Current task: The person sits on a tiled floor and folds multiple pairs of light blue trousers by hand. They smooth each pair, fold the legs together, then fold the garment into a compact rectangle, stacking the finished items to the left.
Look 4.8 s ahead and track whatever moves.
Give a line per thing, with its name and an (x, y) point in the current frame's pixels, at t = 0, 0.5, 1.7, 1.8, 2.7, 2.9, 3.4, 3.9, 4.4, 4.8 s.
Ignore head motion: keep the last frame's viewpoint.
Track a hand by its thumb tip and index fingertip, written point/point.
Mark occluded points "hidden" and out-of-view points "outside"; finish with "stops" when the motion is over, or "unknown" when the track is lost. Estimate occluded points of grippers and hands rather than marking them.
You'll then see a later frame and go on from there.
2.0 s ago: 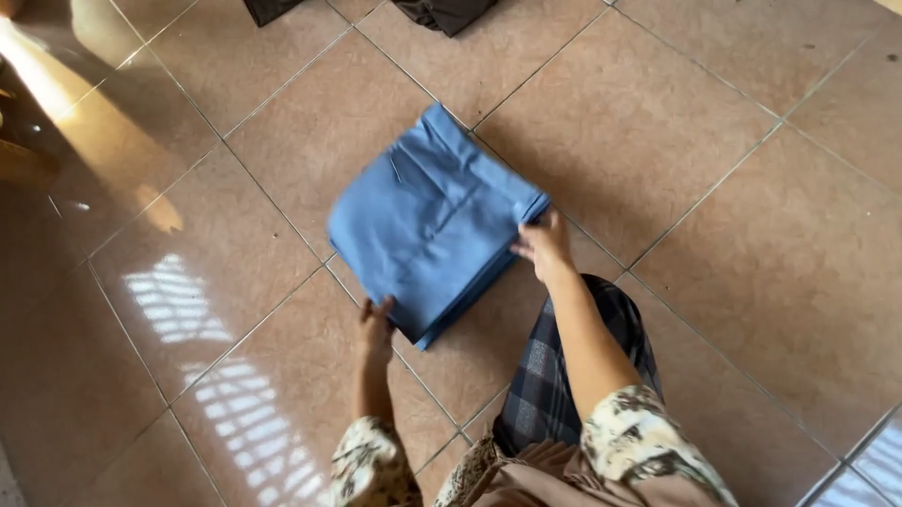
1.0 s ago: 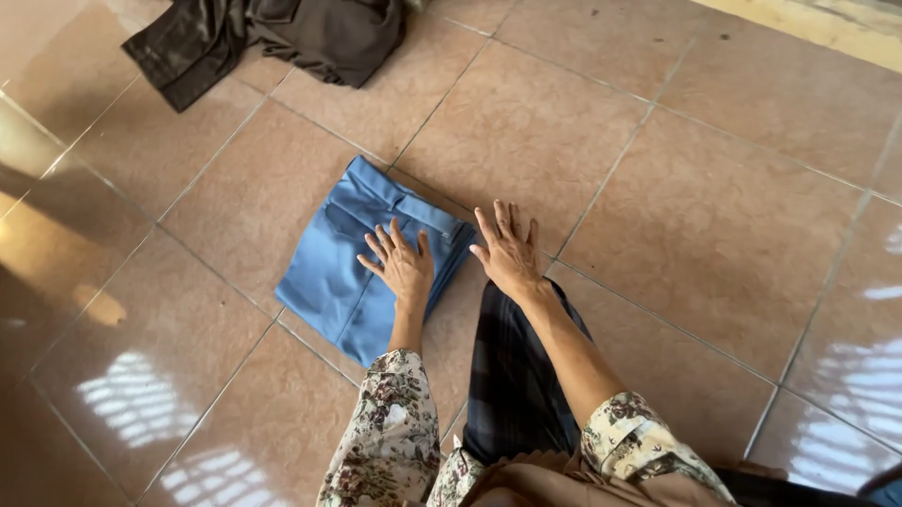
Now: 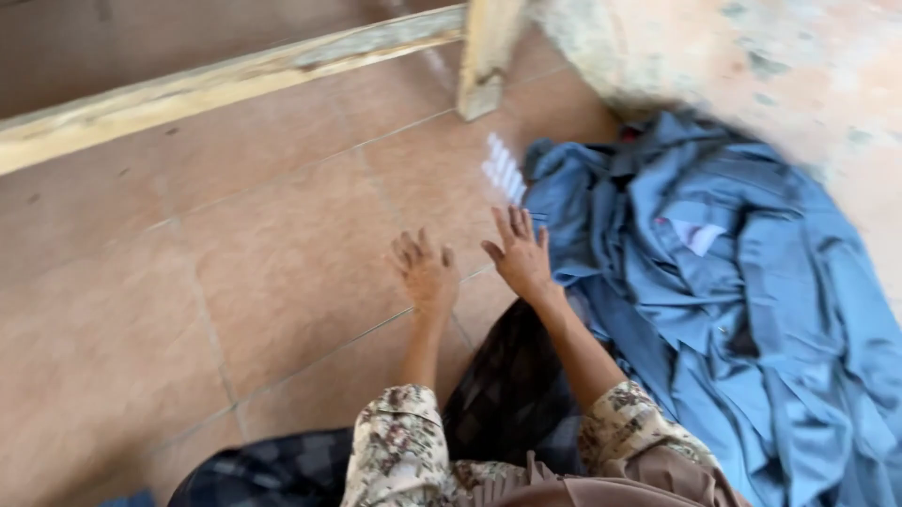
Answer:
light blue trousers: (733, 289) (733, 289) (735, 285) (737, 283) (732, 298) (755, 268) (711, 259) (717, 256) (674, 256) (637, 267)
left hand: (448, 248)/(422, 230) (654, 302)/(650, 278) (581, 251)/(567, 233) (583, 256)/(572, 227) (664, 327)/(644, 281) (645, 314)/(639, 296) (593, 236)/(594, 247) (598, 232)/(594, 244) (492, 178)/(486, 187) (502, 200)/(481, 209)
right hand: (483, 245)/(497, 209) (724, 300)/(763, 280) (805, 160)/(836, 127) (773, 182)/(799, 153) (830, 176)/(841, 162) (879, 120)/outside (702, 151)/(715, 138) (756, 128)/(765, 111) (573, 161)/(573, 145) (491, 233)/(498, 232)

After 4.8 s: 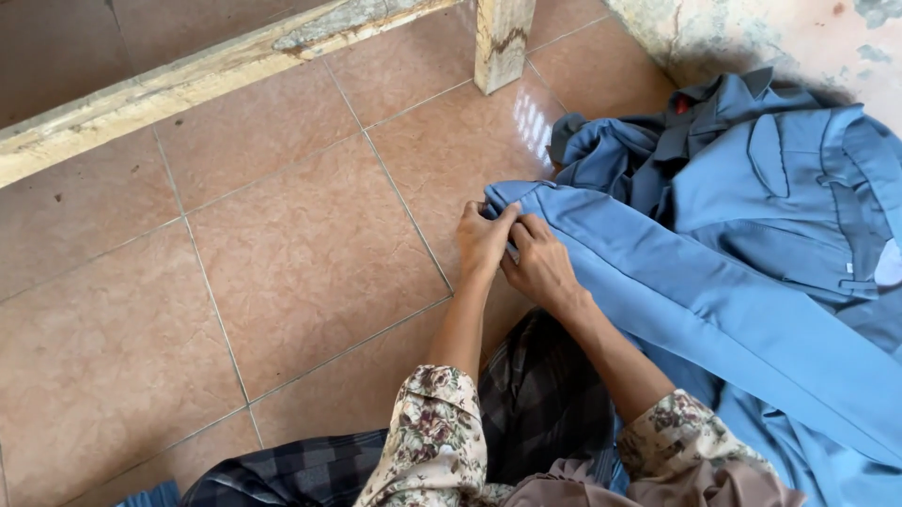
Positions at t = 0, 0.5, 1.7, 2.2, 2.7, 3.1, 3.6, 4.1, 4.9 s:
light blue trousers: (676, 289) (664, 269) (378, 257) (359, 225) (383, 277) (369, 285) (300, 322) (276, 345) (268, 343)
left hand: (517, 206)/(494, 212) (446, 170)/(435, 177) (138, 285)/(130, 305) (73, 239)/(62, 269) (253, 380)/(242, 402) (288, 328)/(307, 344) (144, 391)/(184, 400) (149, 403)/(191, 410) (141, 435)/(165, 452)
right hand: (504, 243)/(511, 243) (591, 267)/(596, 259) (403, 232)/(410, 237) (392, 207)/(389, 205) (350, 344)/(359, 345) (354, 350)/(352, 350) (388, 330)/(360, 324) (400, 344)/(390, 321) (397, 339)/(376, 325)

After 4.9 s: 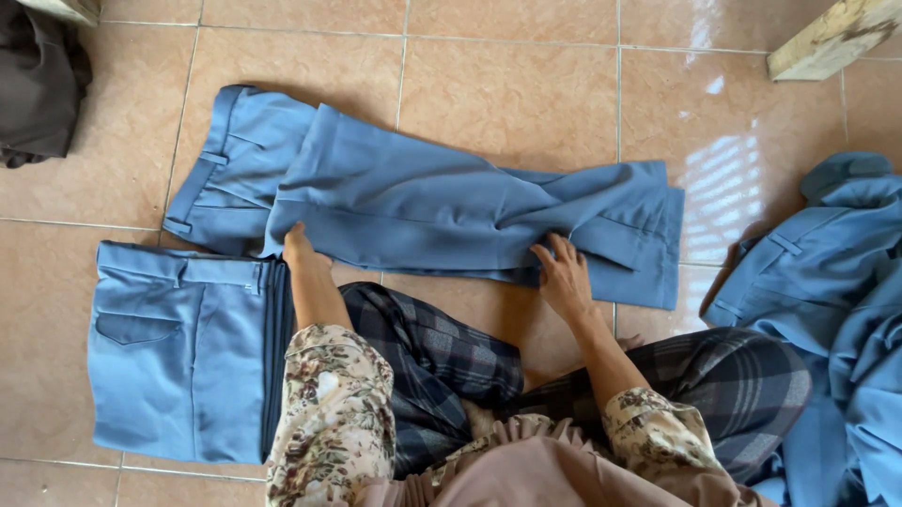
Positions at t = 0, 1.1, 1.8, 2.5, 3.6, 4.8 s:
light blue trousers: (430, 204) (451, 194) (443, 209) (460, 204) (435, 173) (429, 212)
left hand: (293, 219)/(295, 244) (357, 136)/(385, 136) (351, 251)/(357, 269) (369, 211)/(363, 223) (313, 183)/(298, 184) (308, 257)/(292, 258)
right hand: (544, 270)/(534, 247) (618, 177)/(623, 172) (653, 256)/(678, 245) (715, 230)/(729, 234) (697, 201)/(727, 170) (653, 248)/(650, 236)

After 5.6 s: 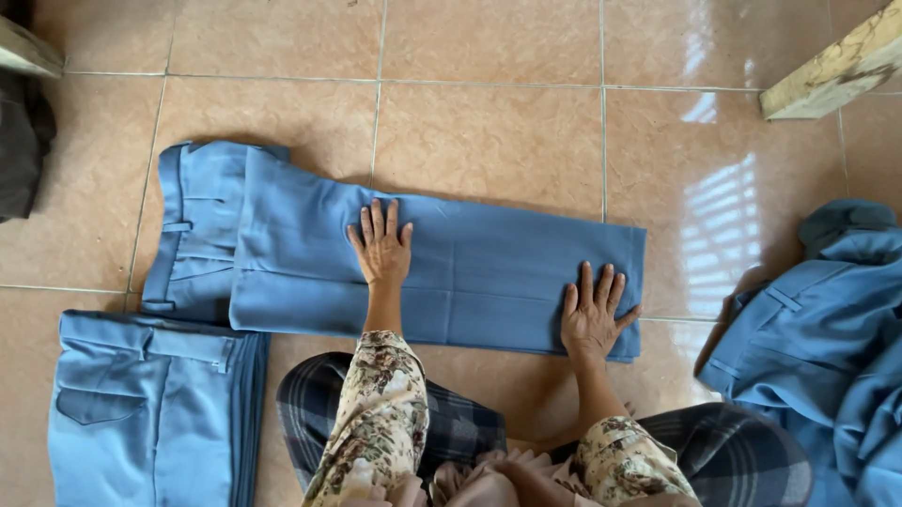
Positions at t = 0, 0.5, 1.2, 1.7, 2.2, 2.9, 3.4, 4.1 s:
light blue trousers: (416, 265) (416, 265) (416, 265) (405, 263) (403, 265) (526, 292) (426, 263) (426, 263)
left hand: (416, 225)/(399, 201) (495, 239)/(498, 213) (491, 292)/(479, 264) (468, 322)/(456, 293) (466, 316)/(454, 296) (608, 357)/(600, 344) (444, 292)/(435, 289) (506, 309)/(503, 282)
right hand: (573, 287)/(587, 265) (575, 288)/(591, 265) (574, 286)/(590, 263) (616, 289)/(649, 274) (605, 289)/(637, 270) (784, 300)/(780, 290) (551, 317)/(557, 272) (534, 291)/(542, 268)

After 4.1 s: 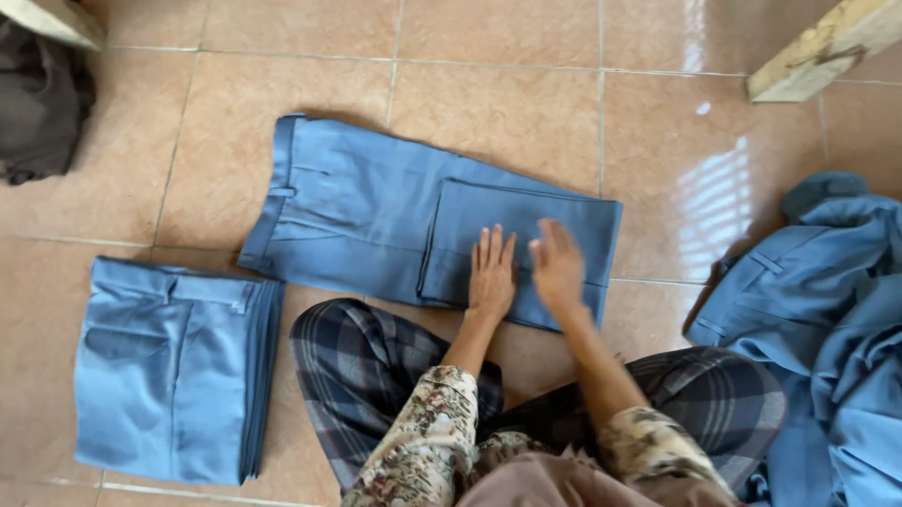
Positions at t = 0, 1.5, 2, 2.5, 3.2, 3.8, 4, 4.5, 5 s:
light blue trousers: (434, 225) (434, 225) (441, 228) (531, 251) (528, 249) (504, 248) stops
left hand: (510, 265)/(508, 237) (482, 257)/(470, 227) (464, 274)/(454, 244) (547, 293)/(544, 259) (454, 229)/(459, 235) (434, 258)/(412, 239) (498, 270)/(494, 242) (456, 252)/(445, 229) (452, 253)/(446, 227)
right hand: (537, 242)/(545, 222) (586, 242)/(599, 224) (598, 267)/(617, 270) (719, 243)/(737, 247) (542, 255)/(545, 237) (559, 257)/(565, 245) (512, 261)/(512, 241) (570, 255)/(590, 236) (551, 216)/(565, 193)

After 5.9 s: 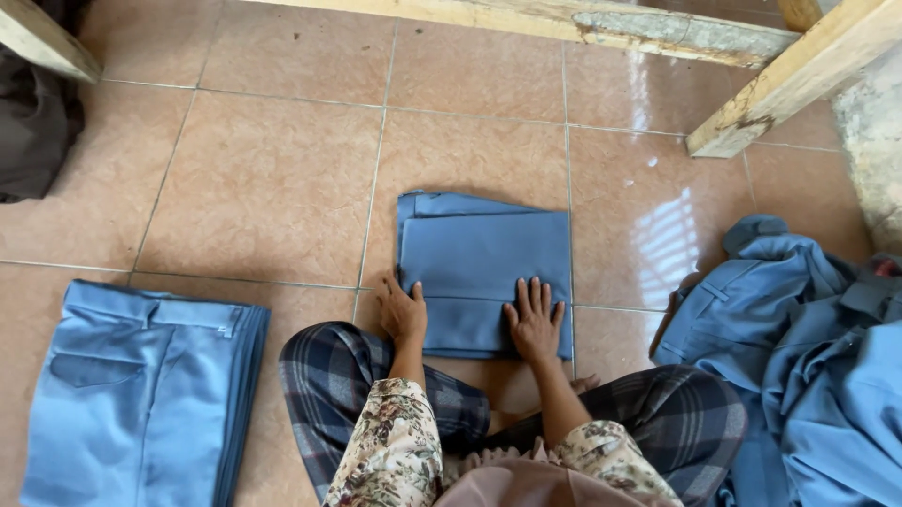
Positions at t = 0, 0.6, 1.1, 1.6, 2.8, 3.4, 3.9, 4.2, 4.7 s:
light blue trousers: (482, 277) (488, 275) (438, 267) (490, 239) (442, 283) (28, 424) (126, 419) (125, 409) (125, 409)
left hand: (419, 282)/(393, 270) (432, 279)/(403, 282) (446, 232)/(405, 226) (497, 312)/(470, 330) (395, 330)/(394, 302) outside (194, 506)/outside outside (222, 365)/(179, 363)
right hand: (505, 305)/(521, 280) (509, 361)/(511, 302) (472, 334)/(480, 319) (504, 307)/(524, 301) (538, 223)/(542, 212) (161, 292)/(211, 249) (235, 338)/(259, 312) (236, 337)/(253, 293) (268, 327)/(255, 286)

